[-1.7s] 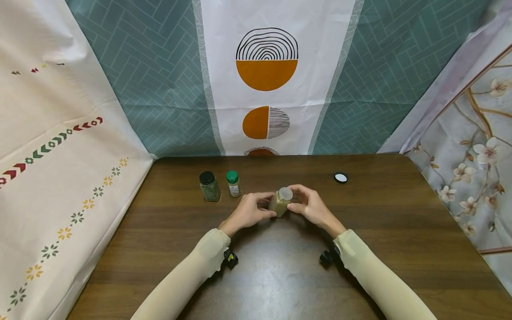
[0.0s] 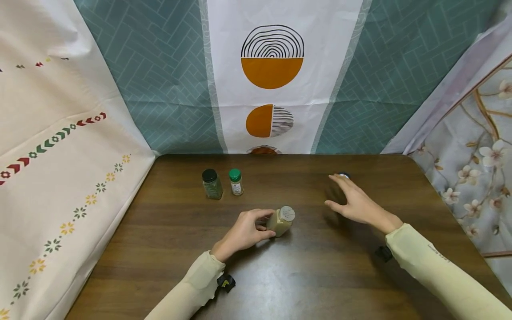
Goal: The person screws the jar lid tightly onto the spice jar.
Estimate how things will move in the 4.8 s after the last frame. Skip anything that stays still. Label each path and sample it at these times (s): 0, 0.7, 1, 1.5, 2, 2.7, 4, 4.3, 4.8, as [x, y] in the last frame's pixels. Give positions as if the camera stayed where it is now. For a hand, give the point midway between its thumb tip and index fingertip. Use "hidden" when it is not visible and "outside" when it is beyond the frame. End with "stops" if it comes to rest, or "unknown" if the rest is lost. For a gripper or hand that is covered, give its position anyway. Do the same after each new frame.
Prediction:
black jar lid with white liner: [344, 176] [344, 178] [343, 178] [345, 179] [341, 188] [326, 207] [297, 212] [292, 214] [293, 216]
right hand: [326, 189] [339, 174] [338, 176] [342, 176] [340, 187] [324, 206] [292, 214] [288, 216] [289, 217]

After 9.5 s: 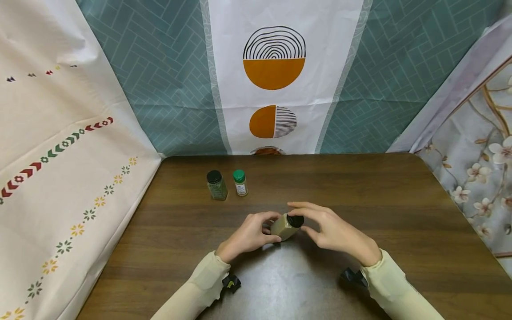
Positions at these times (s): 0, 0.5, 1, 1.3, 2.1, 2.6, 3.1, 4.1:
glass jar of tan spice powder: [284, 228] [284, 227] [284, 227] [284, 227] [284, 227] [284, 227] [284, 227] [277, 215]
black jar lid with white liner: [295, 220] [295, 219] [294, 217] [295, 219] [295, 220] [295, 219] [295, 218] [280, 205]
left hand: [280, 229] [281, 229] [281, 230] [281, 229] [281, 229] [281, 229] [281, 228] [273, 215]
right hand: [292, 222] [292, 220] [292, 215] [291, 219] [293, 221] [292, 220] [292, 219] [279, 209]

